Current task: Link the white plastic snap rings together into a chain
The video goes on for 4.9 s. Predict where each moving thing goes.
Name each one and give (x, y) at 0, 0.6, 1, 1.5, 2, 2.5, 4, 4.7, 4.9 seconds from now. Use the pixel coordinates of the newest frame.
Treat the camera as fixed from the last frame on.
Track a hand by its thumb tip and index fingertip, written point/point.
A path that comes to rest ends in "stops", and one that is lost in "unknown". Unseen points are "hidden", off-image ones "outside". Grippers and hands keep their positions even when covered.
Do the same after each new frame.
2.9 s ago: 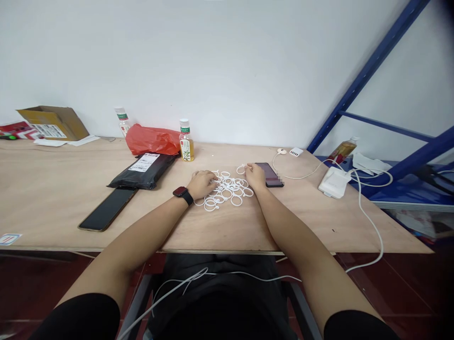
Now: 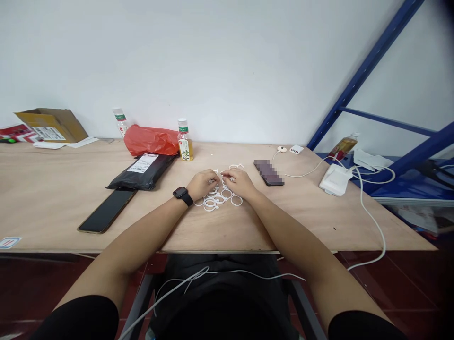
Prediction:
white plastic snap ring: (220, 177) (221, 177) (224, 179) (224, 175) (238, 168) hidden hidden hidden hidden
white plastic snap ring: hidden hidden hidden hidden hidden hidden (216, 178) (216, 178) (229, 168)
left hand: (217, 181)/(219, 183) (220, 178)/(221, 179) (223, 182)/(224, 183) (219, 177)/(221, 177) (216, 186)/(218, 187) (217, 178)/(221, 178) (212, 180)/(214, 179) (212, 176)/(218, 172) (218, 181)/(217, 170)
right hand: (224, 177)/(220, 174) (224, 179)/(219, 178) (227, 181)/(224, 183) (231, 174)/(224, 173) (243, 171)/(239, 166) (224, 176)/(219, 168) (217, 183)/(218, 186) (217, 182)/(218, 184) (228, 172)/(228, 175)

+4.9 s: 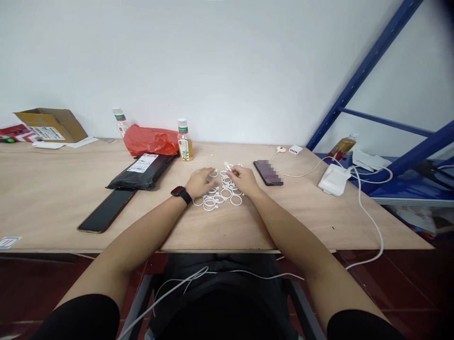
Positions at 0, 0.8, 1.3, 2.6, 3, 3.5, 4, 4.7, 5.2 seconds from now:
left hand: (217, 181)/(217, 170) (218, 183)/(216, 180) (216, 183)/(215, 183) (220, 184)/(227, 181) (221, 185)/(228, 182) stops
right hand: (228, 172)/(228, 175) (231, 175)/(225, 174) (224, 185)/(221, 184) (227, 179)/(228, 183) (228, 181)/(228, 185) (229, 183)/(227, 187) (229, 184)/(225, 187) stops

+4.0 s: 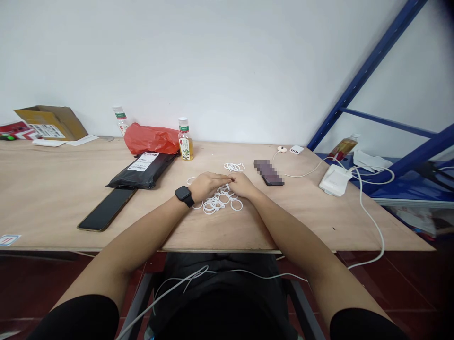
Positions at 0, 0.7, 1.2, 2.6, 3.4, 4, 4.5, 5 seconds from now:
white plastic snap ring: hidden hidden hidden hidden hidden (226, 181) (227, 178) (237, 173)
left hand: (220, 185)/(233, 183) (222, 185)/(231, 184) (223, 185)/(231, 183) (223, 187)/(229, 185) (225, 187)/(229, 186) (221, 191)/(223, 190) (221, 187)/(226, 186) (219, 183)/(217, 182)
right hand: (230, 183)/(226, 187) (228, 183)/(224, 186) (229, 184)/(223, 185) (228, 184)/(227, 188) (228, 184)/(228, 187) (225, 183)/(227, 185) (228, 177)/(229, 180) (242, 166)/(245, 174)

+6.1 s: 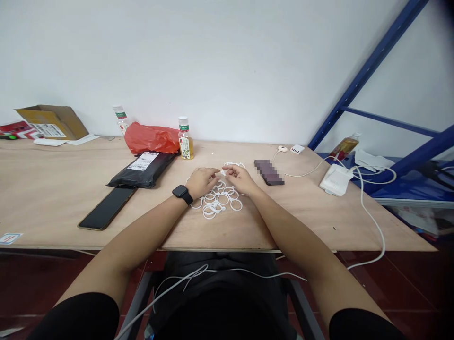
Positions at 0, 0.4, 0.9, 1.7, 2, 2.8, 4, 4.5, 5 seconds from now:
white plastic snap ring: (223, 173) (220, 176) (220, 178) (216, 180) (216, 179) (234, 172) hidden hidden hidden
white plastic snap ring: hidden hidden hidden hidden hidden hidden (223, 176) (220, 179) (234, 170)
left hand: (219, 177)/(220, 172) (217, 176)/(219, 176) (217, 179)/(219, 177) (216, 179)/(216, 179) (214, 178)/(216, 177) (218, 186)/(219, 186) (219, 178)/(226, 174) (214, 178)/(220, 180) (217, 181)/(222, 178)
right hand: (225, 176)/(222, 169) (224, 177)/(222, 176) (222, 178)/(222, 177) (220, 184)/(217, 184) (220, 183)/(217, 183) (236, 171)/(234, 168) (224, 177)/(221, 176) (220, 182)/(219, 183) (235, 172)/(235, 170)

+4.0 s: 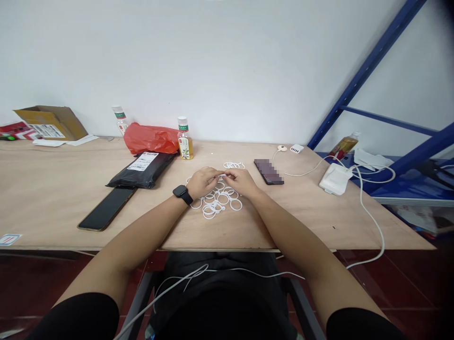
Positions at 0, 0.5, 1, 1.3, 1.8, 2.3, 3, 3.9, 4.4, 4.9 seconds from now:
white plastic snap ring: (223, 176) (220, 179) (233, 170) hidden hidden hidden hidden hidden hidden hidden
left hand: (218, 178)/(226, 174) (214, 178)/(220, 179) (217, 181)/(222, 178) (216, 187)/(223, 189) (216, 186)/(219, 189) (218, 180)/(222, 175) (216, 177)/(223, 175) stops
right hand: (224, 177)/(221, 176) (219, 182)/(219, 183) (235, 171)/(235, 170) (231, 176)/(230, 173) (239, 183)/(235, 182) (227, 179)/(225, 179) (224, 177)/(223, 179) (222, 178)/(222, 180) (220, 181)/(221, 181) (219, 181)/(220, 180)

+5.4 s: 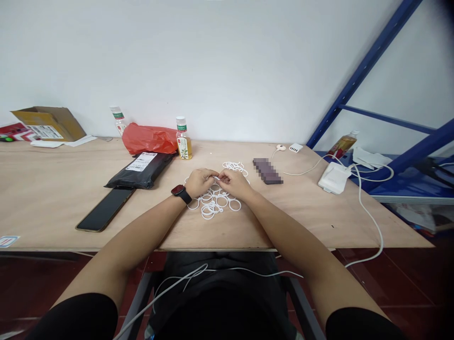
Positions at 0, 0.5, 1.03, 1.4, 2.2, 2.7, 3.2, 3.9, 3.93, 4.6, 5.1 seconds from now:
white plastic snap ring: (216, 178) (231, 172) hidden hidden hidden hidden hidden hidden hidden hidden hidden
left hand: (212, 178)/(220, 176) (219, 186)/(219, 184) (214, 177)/(215, 178) (213, 176)/(215, 176) (216, 179)/(220, 173) (218, 176)/(217, 174) stops
right hand: (219, 181)/(219, 180) (231, 174)/(227, 170) (223, 179)/(217, 175) (220, 183)/(214, 181) (221, 179)/(218, 180) stops

